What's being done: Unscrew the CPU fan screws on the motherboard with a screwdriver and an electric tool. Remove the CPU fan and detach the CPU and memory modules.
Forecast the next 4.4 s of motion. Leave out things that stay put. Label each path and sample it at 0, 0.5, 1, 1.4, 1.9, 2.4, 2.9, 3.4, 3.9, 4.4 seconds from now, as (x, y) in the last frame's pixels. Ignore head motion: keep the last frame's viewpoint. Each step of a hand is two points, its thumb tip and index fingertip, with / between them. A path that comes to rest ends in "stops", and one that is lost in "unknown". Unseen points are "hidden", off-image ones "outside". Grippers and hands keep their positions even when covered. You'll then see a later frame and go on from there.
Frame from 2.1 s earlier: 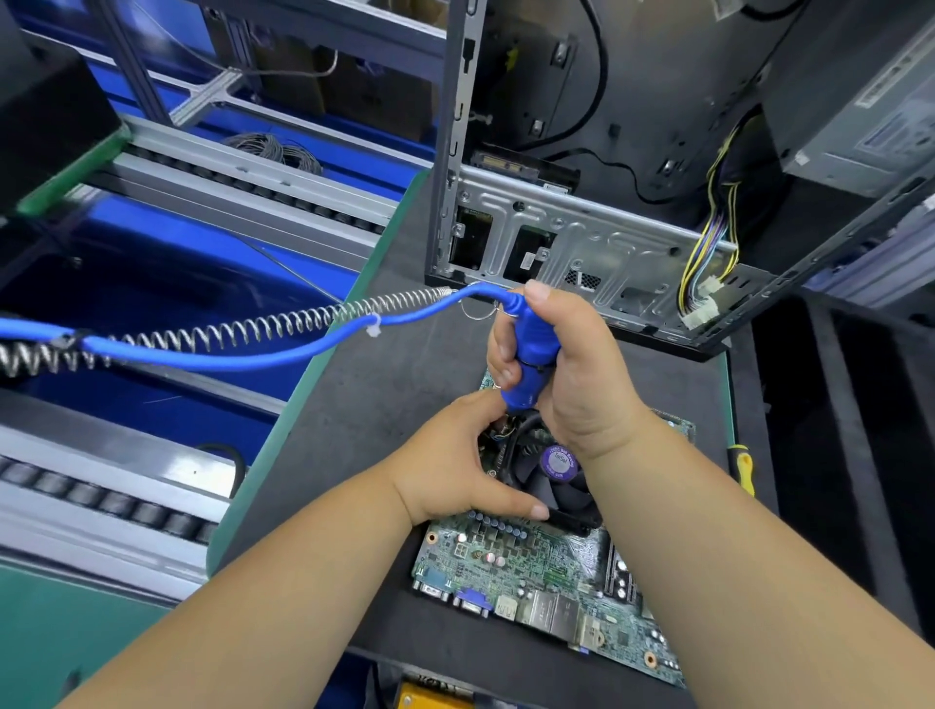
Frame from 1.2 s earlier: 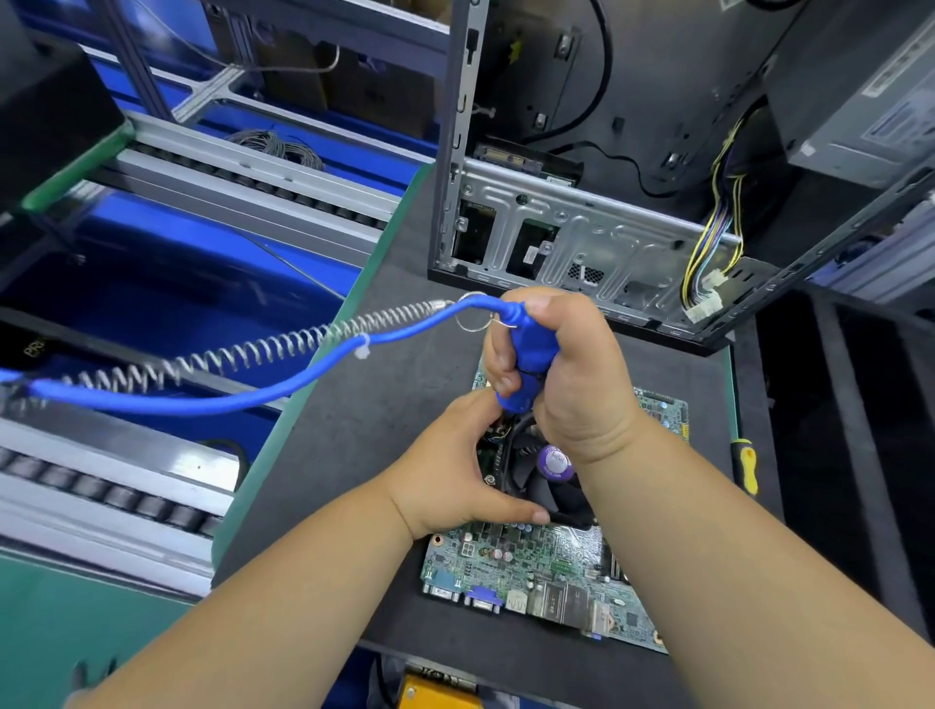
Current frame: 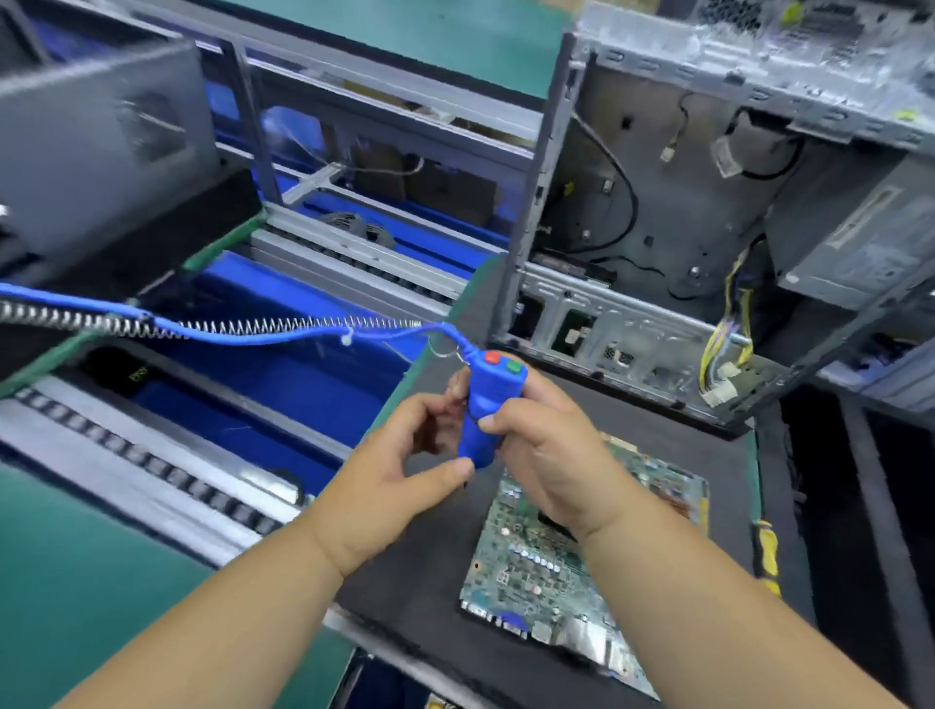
blue electric screwdriver: (488, 409) (265, 529) (107, 643) (86, 651) (82, 684) stops
black CPU fan with heatsink: (552, 523) (552, 523) (552, 523) (552, 523) (552, 523) (583, 494) (736, 490) outside outside (902, 584)
left hand: (474, 466)/(468, 411) (252, 576)/(245, 518) (93, 677)/(67, 663) (82, 681)/(30, 683) (365, 513)/(353, 518) (502, 464)/(520, 464) (714, 543)/(662, 425) outside outside/(913, 507) (821, 580)/(821, 521)
right hand: (481, 428)/(458, 395) (212, 545)/(204, 516) (146, 597)/(133, 565) (176, 589)/(159, 566) (408, 476)/(393, 454) (554, 544)/(578, 448) (718, 524)/(714, 441) outside outside/(930, 542) (897, 617)/(872, 529)

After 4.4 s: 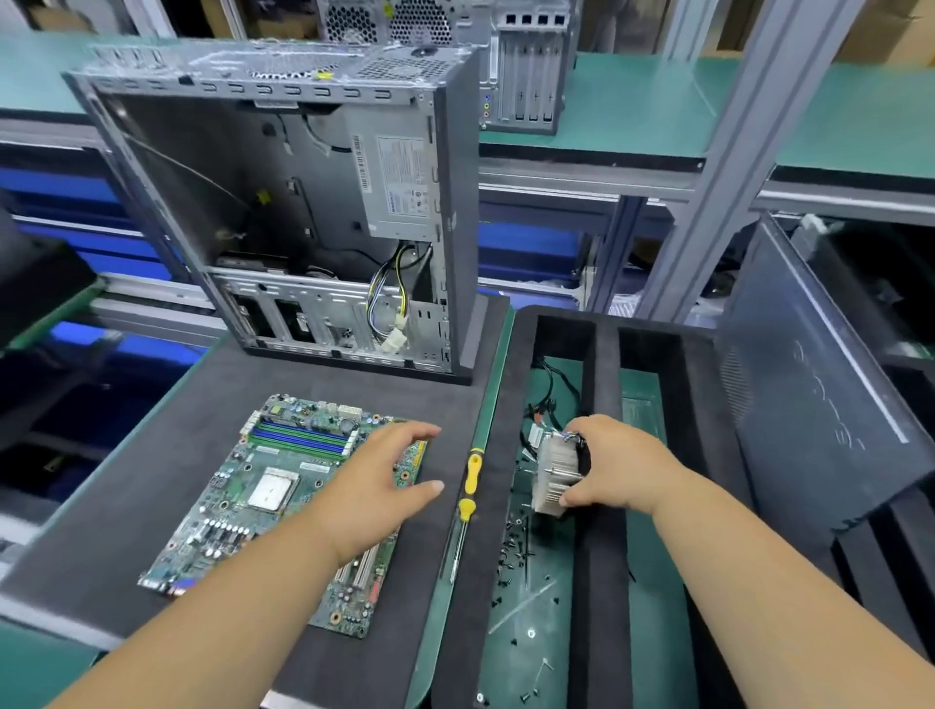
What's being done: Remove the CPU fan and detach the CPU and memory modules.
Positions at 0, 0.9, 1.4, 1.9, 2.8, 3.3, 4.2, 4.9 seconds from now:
black CPU fan with heatsink: (557, 471) (532, 485) (518, 494) stops
square CPU chip: (272, 490) (272, 490) (272, 490) (272, 490) (272, 490) (272, 490) (267, 490) (271, 469)
left hand: (439, 481)/(441, 429) (339, 486)/(349, 453) (257, 510)/(273, 461) (269, 509)/(290, 456) (269, 505)/(289, 455) (240, 499)/(261, 455) (243, 500)/(255, 458) (240, 480)/(247, 456)
right hand: (556, 502)/(561, 430) (468, 462)/(487, 446) (368, 468)/(380, 448) (258, 520)/(294, 472) (294, 442)/(300, 453) (249, 471)/(271, 459) (240, 503)/(253, 475) (271, 453)/(266, 450)

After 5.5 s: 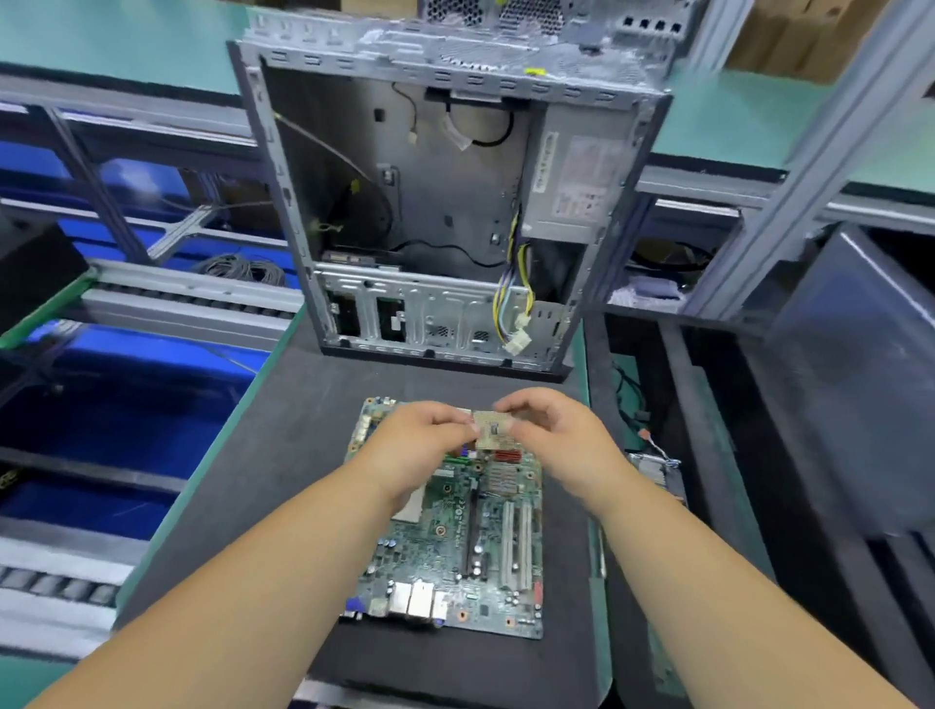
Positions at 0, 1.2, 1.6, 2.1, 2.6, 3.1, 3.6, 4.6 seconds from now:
square CPU chip: (492, 430) (596, 427) stops
left hand: (477, 425)/(476, 429) (495, 415)/(507, 412) (451, 416)/(462, 415) (373, 468)/(387, 468) (351, 482)/(361, 472) (349, 447)/(351, 450) (365, 409)/(359, 427) (358, 411)/(354, 431)
right hand: (499, 426)/(494, 412) (592, 433)/(590, 410) (591, 397)/(582, 388) (418, 461)/(420, 464) (404, 516)/(421, 500) (477, 432)/(475, 437) (478, 423)/(482, 440) (478, 428)/(482, 442)

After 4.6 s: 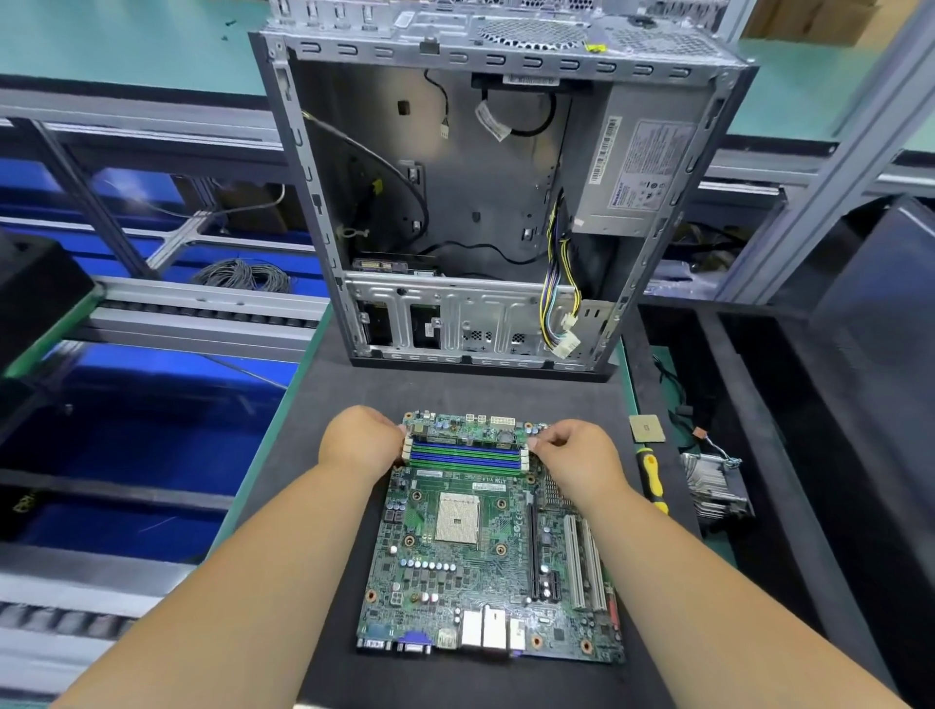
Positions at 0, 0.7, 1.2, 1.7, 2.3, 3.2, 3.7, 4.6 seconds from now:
green memory module: (466, 444) (451, 442) (484, 399) (643, 379) (638, 375) stops
left hand: (399, 426)/(396, 447) (397, 438)/(411, 431) (397, 439)/(409, 427) (437, 423)/(439, 403) (502, 430)/(508, 410) (473, 443)/(471, 421) (415, 447)/(403, 441) (399, 448)/(379, 450)
right hand: (527, 437)/(535, 452) (480, 437)/(477, 435) (511, 419)/(514, 417) (645, 406)/(652, 407) (637, 387)/(642, 379) (607, 384)/(618, 400) (516, 455)/(532, 452) (589, 453)/(597, 458)

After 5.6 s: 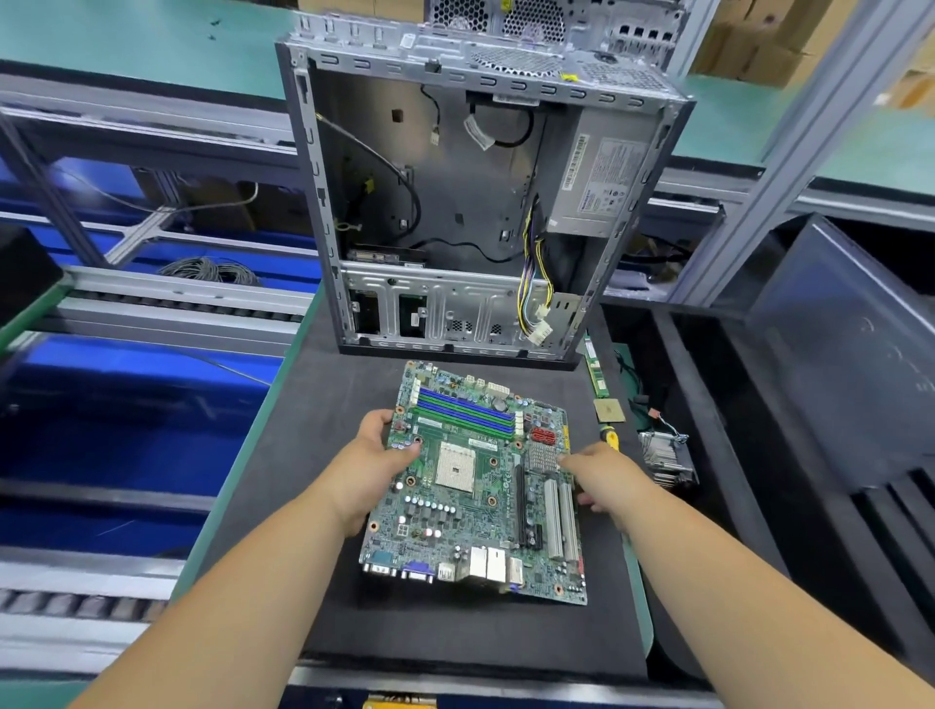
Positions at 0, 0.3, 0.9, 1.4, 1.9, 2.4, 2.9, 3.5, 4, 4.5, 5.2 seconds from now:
green motherboard: (479, 479) (492, 465) (674, 436) (802, 375) (766, 377) (743, 386) (754, 409) (773, 404) (773, 404) (773, 404) hidden
yellow-handled screwdriver: (611, 437) (611, 437) (611, 437) (611, 437) (611, 437) (611, 437) (611, 437) (612, 480) (637, 456) (436, 537) outside
left hand: (420, 439)/(401, 411) (422, 445)/(406, 420) (604, 424)/(604, 414) (672, 370)/(642, 372) (612, 356)/(607, 358) (581, 371)/(580, 371) (606, 436)/(633, 411) (604, 455)/(626, 449) (607, 446)/(625, 433) (425, 574)/(415, 575) outside
right hand: (558, 454)/(575, 459) (580, 441)/(588, 451) (797, 395)/(784, 389) (886, 326)/(906, 320) (832, 337)/(846, 321) (796, 361)/(782, 355) (778, 367)/(822, 334) (736, 403)/(741, 378) (718, 426)/(703, 419) (515, 485)/(509, 492) outside/(152, 695)

